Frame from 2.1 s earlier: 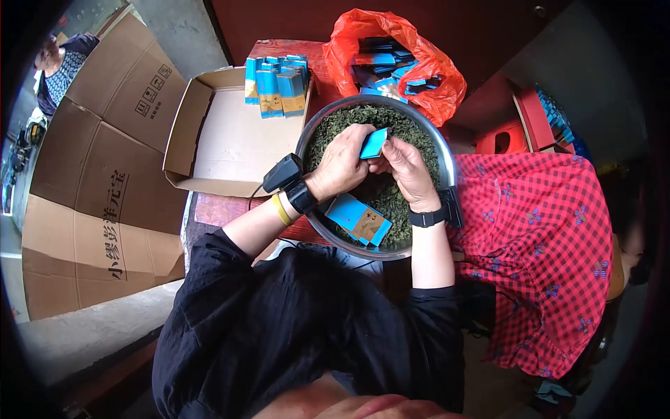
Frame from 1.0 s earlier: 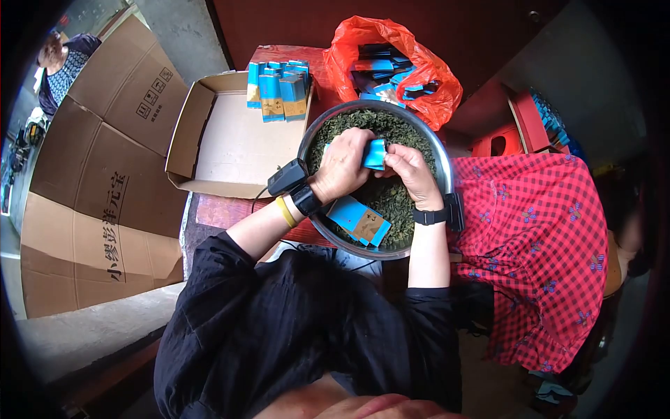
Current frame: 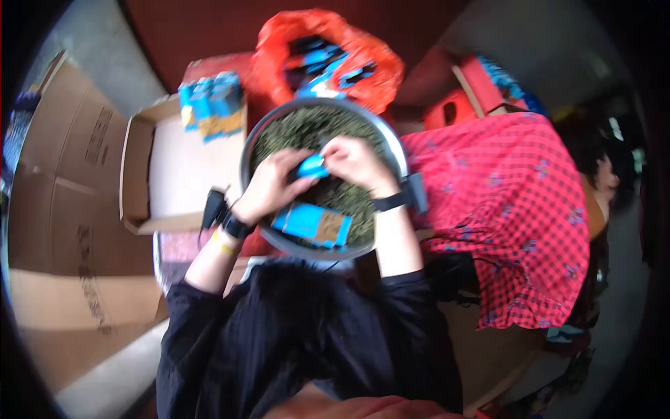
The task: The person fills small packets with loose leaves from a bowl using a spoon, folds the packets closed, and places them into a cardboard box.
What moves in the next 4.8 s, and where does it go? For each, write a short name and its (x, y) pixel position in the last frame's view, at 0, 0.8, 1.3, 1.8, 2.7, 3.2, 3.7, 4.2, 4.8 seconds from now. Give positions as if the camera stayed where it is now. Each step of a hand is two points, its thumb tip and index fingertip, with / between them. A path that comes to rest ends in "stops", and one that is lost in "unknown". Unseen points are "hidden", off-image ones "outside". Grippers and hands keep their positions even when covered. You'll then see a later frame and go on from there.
blue and gold packet: (308, 168) (295, 158) stops
clear plastic spoon: (326, 142) (331, 132) (332, 144) (348, 135) (329, 147) (327, 144) (328, 140) (341, 138) (327, 140)
left hand: (311, 182)/(310, 154) (307, 170)/(297, 145) (308, 171)/(298, 145) (309, 171)/(297, 144) (309, 172)/(298, 144) (309, 172)/(298, 145) (310, 171)/(298, 139) unknown
right hand: (324, 162)/(323, 159) (344, 134)/(346, 129) (341, 130)/(339, 134) (364, 118)/(355, 124) (332, 135)/(334, 142) (334, 132)/(333, 134) (350, 127)/(348, 131) (358, 119)/(352, 126) (353, 124)/(345, 129)

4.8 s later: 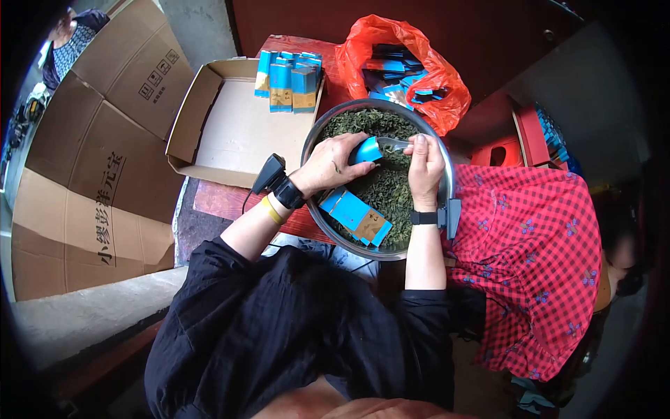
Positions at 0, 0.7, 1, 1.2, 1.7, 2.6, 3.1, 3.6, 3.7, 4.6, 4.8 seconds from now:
blue and gold packet: (362, 153) (360, 157) (371, 148) (390, 154) (392, 163) (303, 97) stops
blue and gold packet: (361, 219) (361, 219) (361, 219) (361, 219) (361, 219) (361, 219) (361, 219) (354, 205) (354, 200) (368, 150) (363, 157)
clear plastic spoon: (395, 144) (394, 159) (399, 160) (410, 166) (405, 163) (396, 157) (378, 161) (397, 152) (398, 153) (393, 140) (394, 146)
left hand: (371, 168)/(367, 137) (371, 164)/(374, 140) (389, 150)/(394, 125) (399, 144)/(407, 146) (399, 171)/(396, 177) (297, 92)/(293, 91) (362, 200)/(368, 181) (359, 193)/(360, 190) (362, 188)/(363, 183) (364, 158)/(375, 134) (360, 164)/(367, 142)
right hand: (422, 137)/(413, 139) (381, 159)/(384, 149) (382, 158)/(385, 149) (412, 146)/(413, 142) (401, 163)/(398, 142) (403, 144)/(403, 127) (380, 159)/(375, 154) (377, 170)/(372, 168) (374, 176)/(371, 174) (393, 146)/(381, 159) (378, 152)/(370, 165)

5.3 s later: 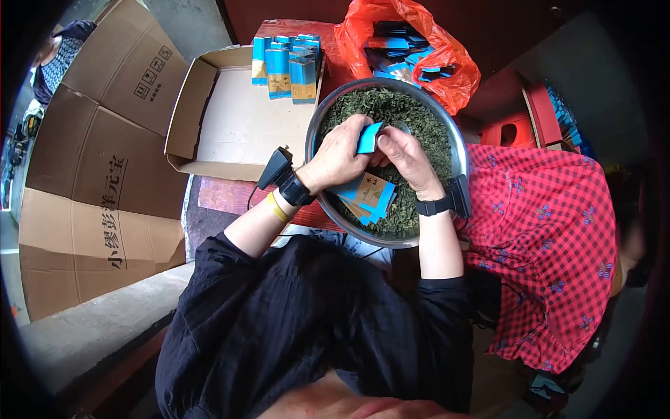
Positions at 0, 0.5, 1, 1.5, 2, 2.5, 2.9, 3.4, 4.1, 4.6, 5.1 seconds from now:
left hand: (368, 148)/(369, 126) (374, 156)/(375, 131) (378, 166)/(385, 135) (385, 155)/(379, 121) (382, 148)/(371, 116) stops
right hand: (380, 138)/(372, 148) (379, 148)/(374, 147) (384, 144)/(384, 153) (413, 131)/(418, 136) (418, 138)/(418, 137) (422, 133)/(425, 127) (407, 127)/(405, 129) (429, 117)/(419, 119) (403, 125)/(401, 125) (430, 115)/(420, 118) (406, 124)/(403, 120)

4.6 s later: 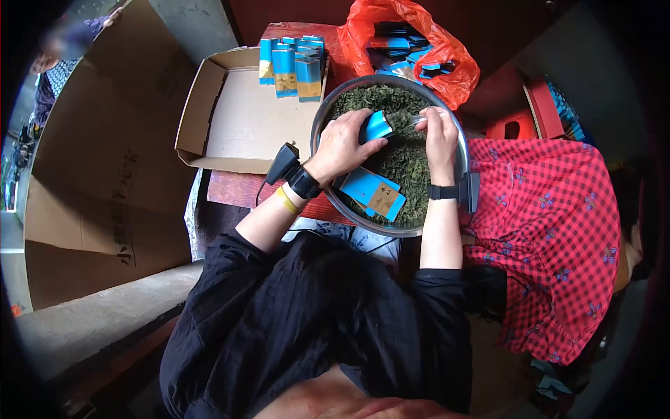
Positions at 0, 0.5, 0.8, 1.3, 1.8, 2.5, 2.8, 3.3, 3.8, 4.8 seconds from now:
blue and gold packet: (373, 128) (373, 129) (372, 128) (372, 127) (373, 128) (370, 127) (375, 129) (377, 141) (377, 138) (374, 133)
clear plastic spoon: (415, 120) (394, 122) (412, 118) (415, 119) (398, 120) (405, 125) (405, 122) (406, 118) (403, 118) (394, 125)
left hand: (383, 142)/(371, 113) (383, 144)/(371, 113) (381, 143)/(370, 113) (381, 141)/(370, 111) (382, 143)/(372, 112) (371, 139)/(374, 112) (375, 141)/(379, 114) (380, 152)/(381, 130) (383, 152)/(379, 133) (384, 141)/(377, 129)
right hand: (430, 108)/(421, 112) (407, 117)/(404, 113) (433, 110)/(430, 111) (432, 109)/(425, 112) (413, 114)/(412, 114) (413, 125)/(407, 116) (389, 137)/(391, 127) (380, 151)/(384, 139) (377, 152)/(383, 140) (406, 130)/(401, 121)

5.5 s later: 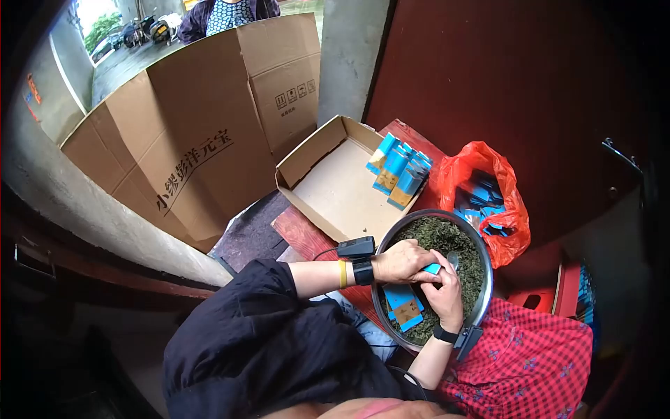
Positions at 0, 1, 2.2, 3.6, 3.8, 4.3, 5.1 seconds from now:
blue and gold packet: (429, 269) (442, 256) (389, 171) (388, 176) stops
blue and gold packet: (403, 305) (403, 305) (403, 305) (432, 262) (437, 257) (433, 253) (430, 270)
left hand: (434, 281)/(430, 264) (435, 257)/(439, 251) (385, 167)/(381, 162) (429, 270)/(431, 276) (432, 262)/(434, 267) (427, 258)/(437, 253) (423, 277)/(443, 258)
right hand: (428, 281)/(431, 265) (447, 264)/(462, 251) (453, 259)/(452, 250) (451, 254)/(446, 256) (467, 256)/(452, 261) (459, 254)/(447, 246) (439, 271)/(442, 251)

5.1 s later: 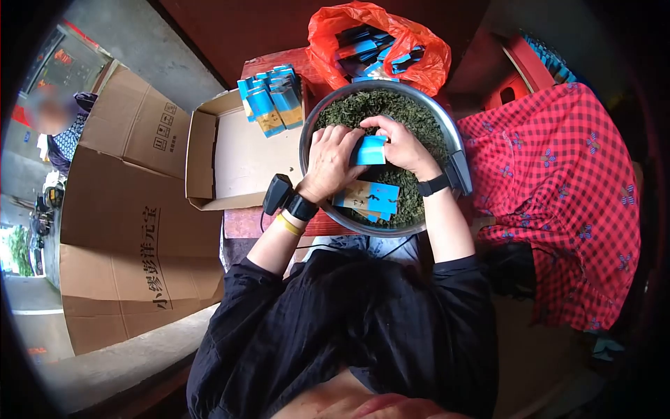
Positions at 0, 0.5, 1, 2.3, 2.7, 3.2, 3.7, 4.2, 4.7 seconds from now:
blue and gold packet: (365, 151) (363, 150) (348, 130) (345, 128) (350, 129) (350, 135) stops
clear plastic spoon: hidden hidden (391, 126) (381, 127) (399, 118) (392, 114) (385, 111) (384, 123) hidden
left hand: (365, 163)/(364, 131) (375, 163)/(364, 133) (360, 138)/(343, 120) (355, 138)/(338, 117) (358, 143)/(342, 121) stops
right hand: (376, 144)/(361, 125) (367, 142)/(360, 120) (399, 141)/(403, 130) (383, 120)/(384, 120) (410, 99)/(403, 111) (369, 125)/(373, 123) (400, 104)/(401, 102) (396, 105)/(391, 116) (364, 124)/(369, 120)

